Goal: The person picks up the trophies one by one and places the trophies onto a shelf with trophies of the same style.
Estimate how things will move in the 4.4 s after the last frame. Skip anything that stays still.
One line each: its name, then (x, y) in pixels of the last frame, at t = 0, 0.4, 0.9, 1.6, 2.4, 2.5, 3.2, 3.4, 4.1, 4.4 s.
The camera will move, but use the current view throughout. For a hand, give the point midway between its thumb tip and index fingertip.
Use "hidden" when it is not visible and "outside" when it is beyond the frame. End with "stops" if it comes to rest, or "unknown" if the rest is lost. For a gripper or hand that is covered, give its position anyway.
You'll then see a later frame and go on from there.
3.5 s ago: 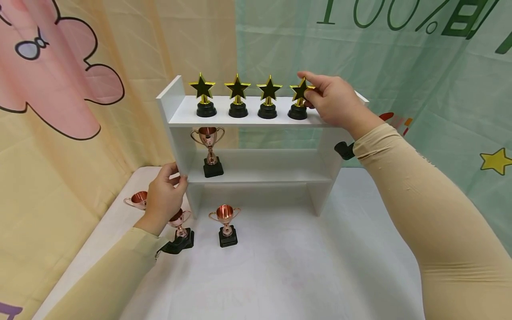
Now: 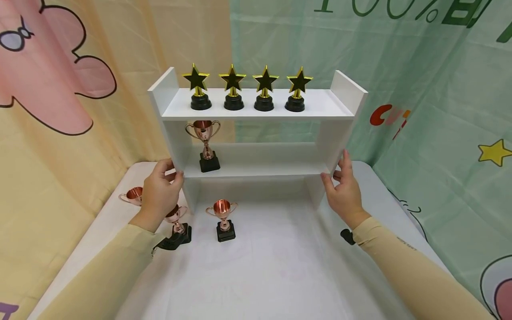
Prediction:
copper cup trophy with black base: (136, 196) (136, 196) (136, 196) (136, 196) (136, 196) (136, 196) (136, 196) (136, 196) (136, 196) (145, 208)
left hand: (177, 166) (177, 166) (177, 166) (176, 167) (159, 183) (155, 187) (117, 198) (114, 198) (128, 198) (134, 198)

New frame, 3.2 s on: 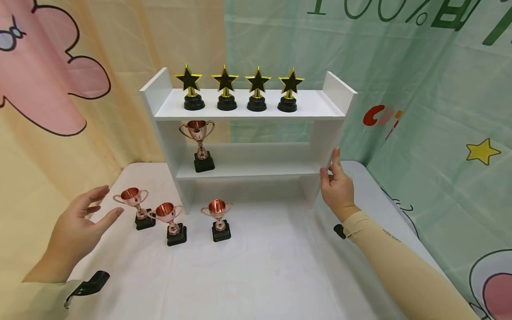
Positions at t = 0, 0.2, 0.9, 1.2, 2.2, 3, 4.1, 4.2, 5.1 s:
copper cup trophy with black base: (138, 209) (138, 209) (138, 209) (140, 208) (141, 207) (127, 196) (192, 166) (195, 165) (229, 151)
left hand: (111, 198) (108, 199) (122, 199) (129, 198) (132, 199) (113, 187) (185, 153) (190, 152) (226, 136)

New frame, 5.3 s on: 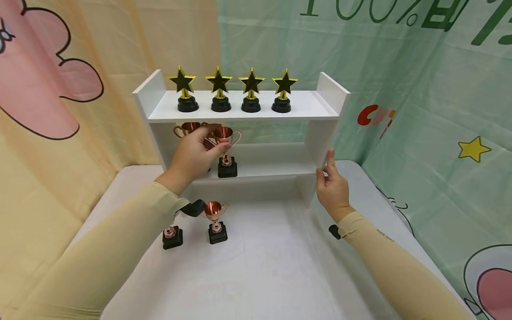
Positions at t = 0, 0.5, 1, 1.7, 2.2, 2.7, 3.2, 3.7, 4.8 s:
left hand: (224, 136) (229, 130) (231, 128) (231, 127) (230, 127) (230, 127) (228, 128) (222, 133) (211, 205)

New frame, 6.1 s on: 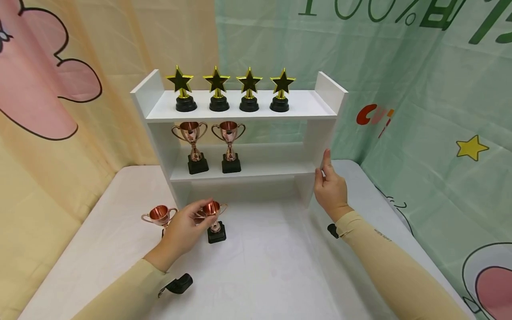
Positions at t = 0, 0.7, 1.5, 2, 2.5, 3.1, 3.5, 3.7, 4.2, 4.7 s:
copper cup trophy with black base: (214, 222) (214, 222) (214, 222) (214, 222) (214, 222) (216, 221) (220, 217) (226, 212) (241, 195) (254, 175)
left hand: (212, 210) (212, 210) (212, 210) (211, 211) (212, 210) (214, 210) (218, 204) (225, 199) (240, 181) (255, 160)

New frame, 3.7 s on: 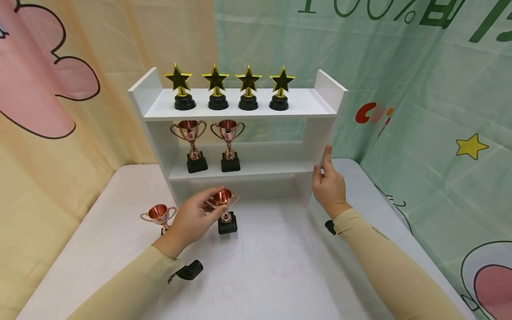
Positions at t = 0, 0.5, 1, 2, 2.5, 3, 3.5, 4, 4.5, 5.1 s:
copper cup trophy with black base: (226, 212) (240, 194) (253, 174) (261, 156) (261, 152) stops
left hand: (224, 198) (239, 180) (254, 159) (262, 138) (263, 135) (265, 131) stops

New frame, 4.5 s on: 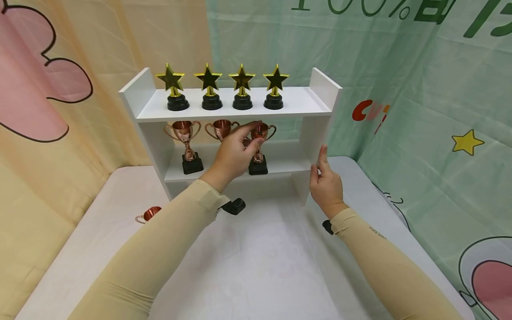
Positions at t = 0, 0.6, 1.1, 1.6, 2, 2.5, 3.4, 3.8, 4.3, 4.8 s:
copper cup trophy with black base: (151, 213) (151, 213) (151, 213) (151, 213) (151, 213) (151, 213) (151, 213) (151, 213) (151, 213) (158, 229)
left hand: (261, 130) (261, 129) (262, 128) (262, 127) (258, 127) (254, 132) (233, 164) (202, 187) (162, 213) (158, 216)

